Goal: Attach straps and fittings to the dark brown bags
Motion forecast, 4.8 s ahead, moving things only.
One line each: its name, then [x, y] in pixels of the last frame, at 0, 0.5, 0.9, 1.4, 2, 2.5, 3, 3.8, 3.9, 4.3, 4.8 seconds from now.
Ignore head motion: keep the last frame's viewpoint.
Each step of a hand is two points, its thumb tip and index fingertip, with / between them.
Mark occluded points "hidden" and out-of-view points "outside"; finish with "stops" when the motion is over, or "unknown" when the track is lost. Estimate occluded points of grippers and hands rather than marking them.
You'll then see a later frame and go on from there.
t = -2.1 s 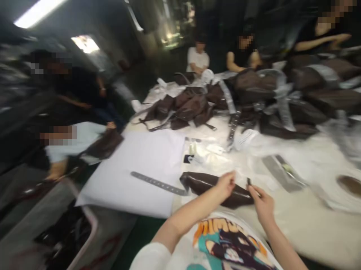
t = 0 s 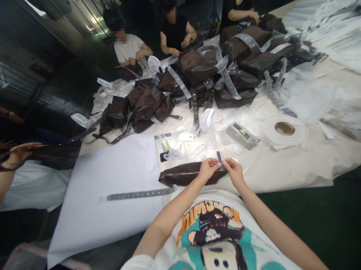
small clear plastic sleeve: [219, 158] [218, 159] [217, 158] [226, 163] [221, 160] [222, 157] [220, 160] [219, 161] stops
right hand: [223, 162]/[224, 162] [221, 164]/[219, 164] [220, 164]/[219, 163] [242, 150]/[238, 153] [222, 162]/[221, 165] [226, 163]/[225, 161] [224, 161]/[223, 165] [252, 138]/[252, 141] [251, 138]/[252, 141] [257, 137]/[257, 141] [259, 146]/[260, 153]

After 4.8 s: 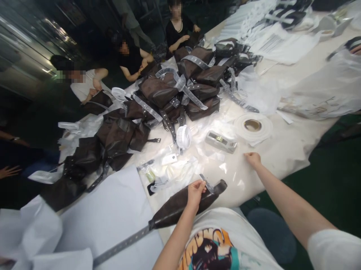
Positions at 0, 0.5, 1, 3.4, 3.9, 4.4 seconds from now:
dark brown bag with plastic-sleeved strap: [182, 205] [181, 203] [179, 204] [192, 202] stops
left hand: [206, 179]/[206, 182] [207, 180]/[208, 183] [207, 182]/[206, 184] [167, 171]/[168, 166] [172, 176]/[174, 171] [157, 165]/[157, 164]
right hand: [238, 149]/[242, 155] [208, 183]/[211, 183] [210, 176]/[212, 171] [193, 146]/[189, 138] unknown

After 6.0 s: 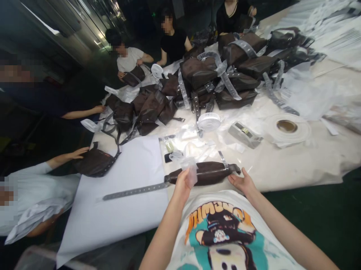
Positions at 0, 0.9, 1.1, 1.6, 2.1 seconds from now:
right hand: [240, 169]/[235, 171] [223, 158]/[218, 160] [218, 160]/[218, 159] [217, 153]/[218, 154] [215, 154]/[217, 147]

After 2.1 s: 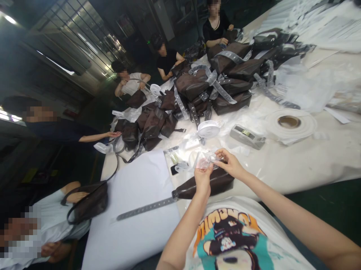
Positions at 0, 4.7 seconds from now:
left hand: [213, 163]/[205, 158] [175, 163]/[179, 157]
right hand: [215, 162]/[216, 155] [171, 154]/[173, 157]

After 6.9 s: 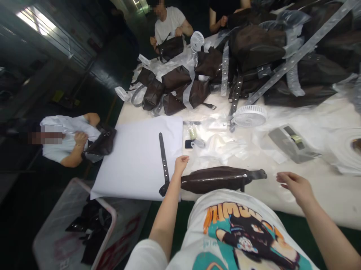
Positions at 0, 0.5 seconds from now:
left hand: [190, 158]/[191, 158] [216, 160]/[217, 160]
right hand: [278, 173]/[278, 175] [272, 159]/[272, 160]

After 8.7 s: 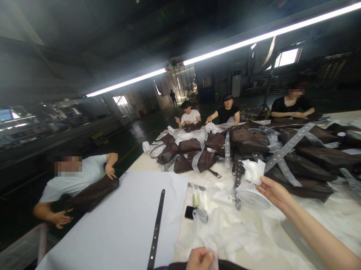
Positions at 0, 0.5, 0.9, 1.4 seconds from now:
bunch of white wrapping sheets: [253, 171] [254, 173] [252, 174] [357, 214]
right hand: [259, 179]/[261, 177] [259, 181]/[262, 180] [259, 182]/[261, 180] [348, 223]/[345, 223]

